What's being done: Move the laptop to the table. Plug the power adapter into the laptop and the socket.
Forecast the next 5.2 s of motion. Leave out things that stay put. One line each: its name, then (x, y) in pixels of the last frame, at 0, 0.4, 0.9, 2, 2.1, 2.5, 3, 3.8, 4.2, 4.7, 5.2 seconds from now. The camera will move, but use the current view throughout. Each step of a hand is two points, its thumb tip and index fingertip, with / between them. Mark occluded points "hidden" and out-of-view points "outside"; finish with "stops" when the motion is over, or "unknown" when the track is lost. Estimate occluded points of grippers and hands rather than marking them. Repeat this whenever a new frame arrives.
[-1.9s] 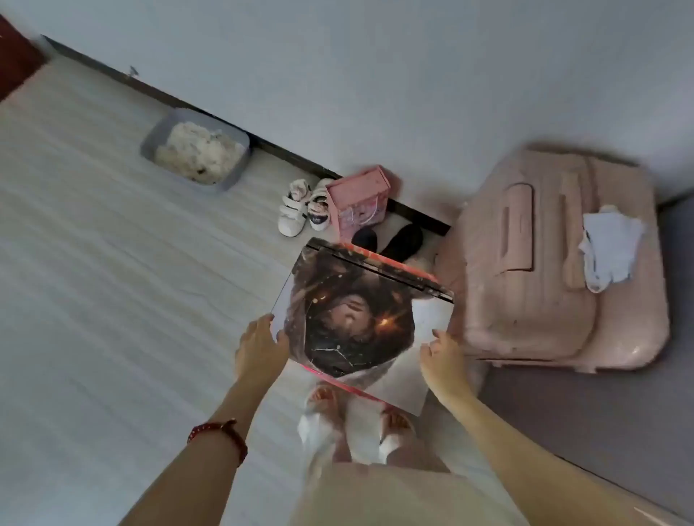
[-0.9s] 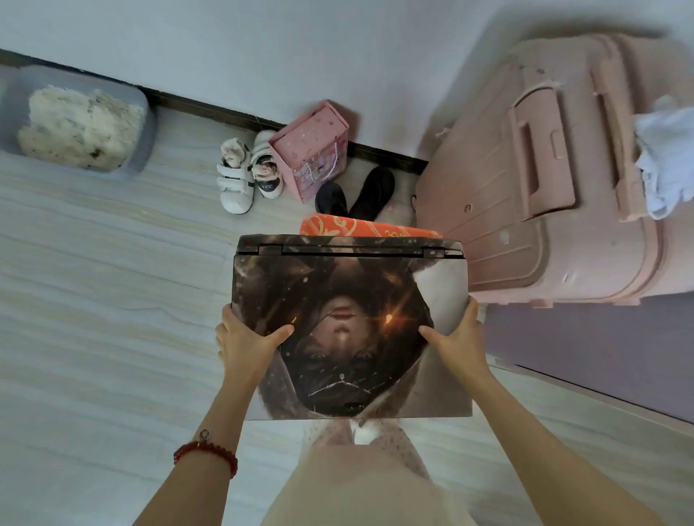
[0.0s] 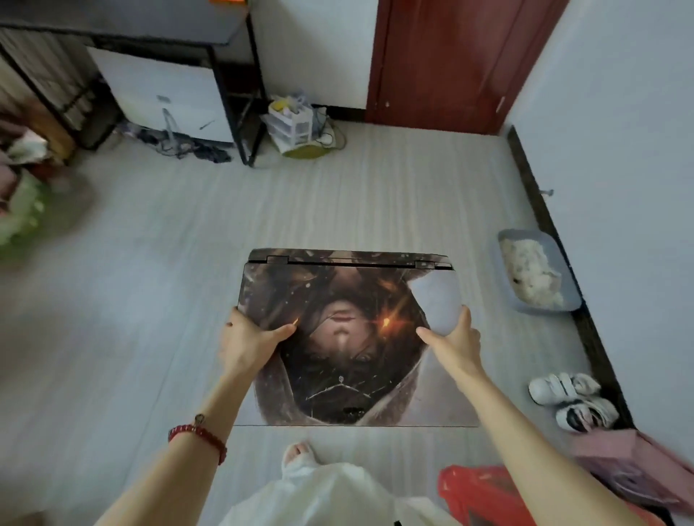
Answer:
laptop with portrait skin: (350, 336) (214, 210) (138, 86) outside outside outside outside outside outside stops
left hand: (298, 322)/(252, 314) (159, 205)/(119, 215) (91, 85)/(55, 97) outside outside outside outside outside outside outside outside
right hand: (415, 327)/(459, 304) (268, 184)/(306, 164) (181, 62)/(209, 52) outside outside outside outside outside outside outside outside

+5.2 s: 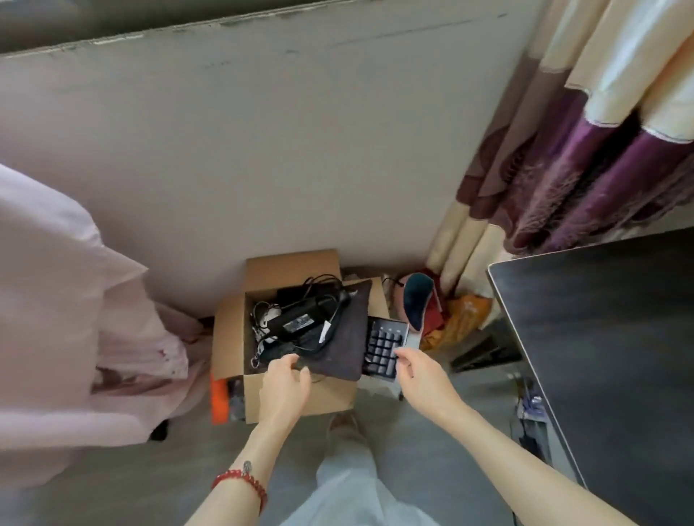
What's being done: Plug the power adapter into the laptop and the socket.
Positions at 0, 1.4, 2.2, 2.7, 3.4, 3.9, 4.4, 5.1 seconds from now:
black power adapter with cable: (298, 321) (272, 266) hidden hidden hidden outside outside outside
left hand: (303, 367)/(296, 355) (272, 235)/(265, 231) unknown
right hand: (399, 359)/(393, 345) (356, 238)/(351, 219) outside unknown

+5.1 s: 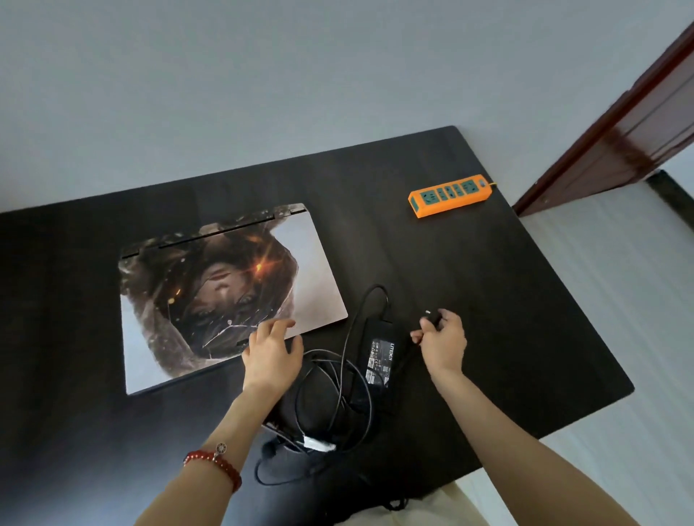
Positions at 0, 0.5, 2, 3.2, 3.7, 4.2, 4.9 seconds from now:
black power adapter with cable: (376, 361) (378, 316) (389, 241) (386, 239) (387, 339) (387, 339) (380, 337)
left hand: (295, 336)/(291, 321) (258, 202)/(253, 189) (237, 220)/(238, 226) (234, 219)/(231, 232) (267, 263)/(256, 248) (353, 329)/(335, 314) (404, 342)/(380, 301)
right hand: (426, 320)/(436, 309) (398, 48)/(397, 30) (248, 207)/(245, 205) (262, 209)/(249, 213) (340, 209)/(333, 194) (419, 323)/(416, 303) (423, 261)/(428, 265)

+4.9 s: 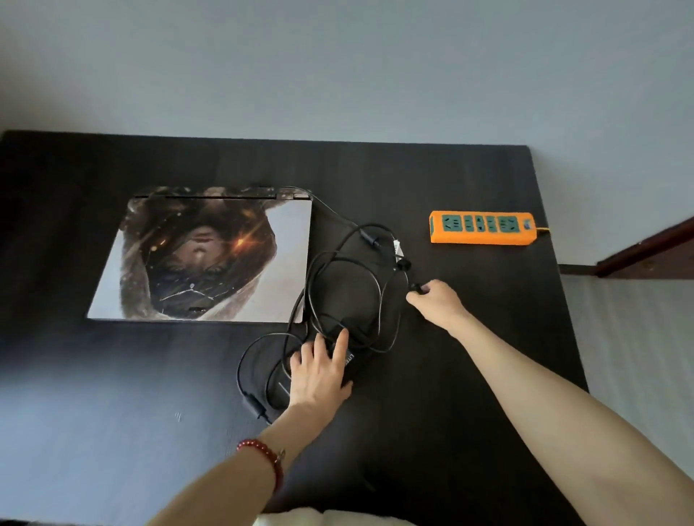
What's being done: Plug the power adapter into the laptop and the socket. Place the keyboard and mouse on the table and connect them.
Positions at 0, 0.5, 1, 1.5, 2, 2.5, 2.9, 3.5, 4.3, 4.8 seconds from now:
black power adapter with cable: (334, 358) (393, 142) (404, 187) (398, 194) (389, 203) (389, 203) (388, 204) (390, 203) hidden hidden
left hand: (350, 374)/(341, 321) (395, 167)/(397, 95) (414, 203)/(403, 158) (407, 211)/(395, 172) (430, 264)/(430, 234) (416, 276)/(410, 254) (413, 276)/(409, 253) (411, 272)/(409, 250) outside outside
right hand: (411, 294)/(418, 301) (552, 99)/(554, 75) (508, 162)/(505, 154) (469, 193)/(470, 191) (470, 199)/(475, 194) (449, 220)/(449, 213) (453, 223)/(451, 220) (451, 233)/(459, 215) outside outside

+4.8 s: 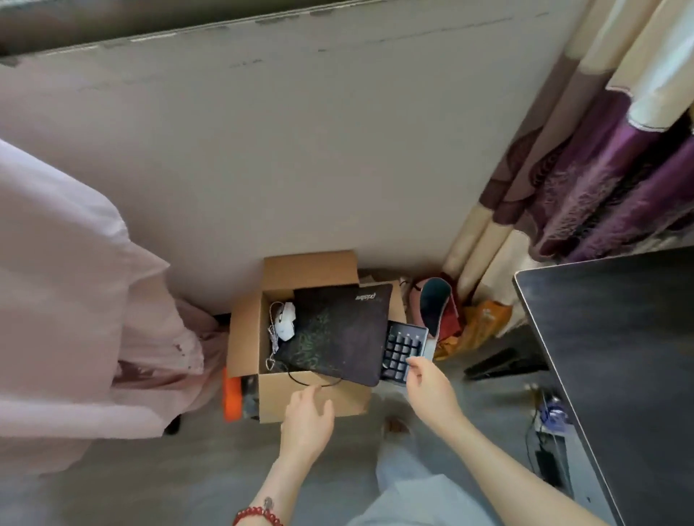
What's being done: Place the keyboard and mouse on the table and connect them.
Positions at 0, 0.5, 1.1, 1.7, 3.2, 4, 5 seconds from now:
black keyboard: (401, 352) (401, 352) (401, 352) (401, 352) (393, 356) (340, 303) outside
black and green mouse pad: (336, 331) (336, 331) (336, 331) (336, 331) (334, 321) (292, 304) hidden
white wired mouse: (285, 321) (286, 311) (303, 313) (338, 341) (370, 329) (281, 318) hidden
left hand: (327, 401)/(317, 387) (302, 318)/(276, 311) (313, 315)/(296, 301) (341, 353)/(332, 308) (380, 328)/(371, 293) (284, 294)/(285, 257) unknown
right hand: (412, 369)/(405, 357) (344, 323)/(342, 311) (343, 312)/(341, 305) (370, 316)/(359, 316) (394, 341)/(411, 343) (365, 279)/(379, 280) unknown

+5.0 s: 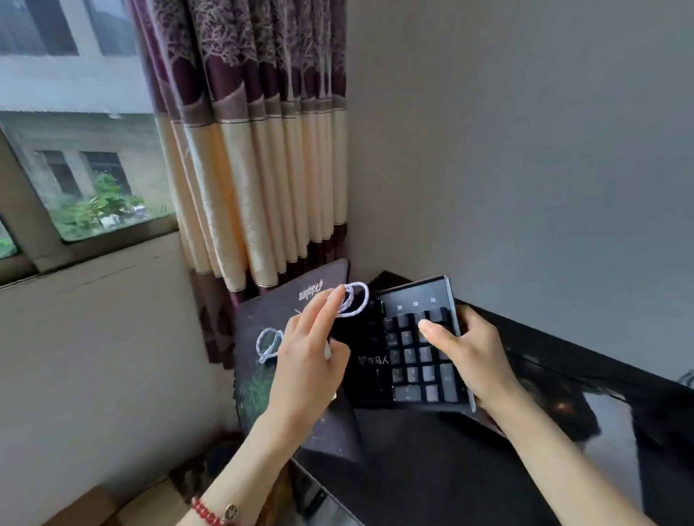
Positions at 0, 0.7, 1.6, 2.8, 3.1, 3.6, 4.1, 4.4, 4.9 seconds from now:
black keyboard: (396, 352) outside outside (443, 502) stops
black and green mouse pad: (293, 363) (500, 470) (509, 506) (520, 507) outside outside outside stops
white wired mouse: (327, 363) (552, 484) hidden (531, 506) outside outside outside outside outside
left hand: (328, 345)/(344, 288) (567, 464)/(604, 424) outside/(625, 511) (530, 466)/(542, 429) (673, 510)/(693, 468) outside outside outside outside
right hand: (419, 323)/(421, 314) outside outside outside outside outside outside outside outside

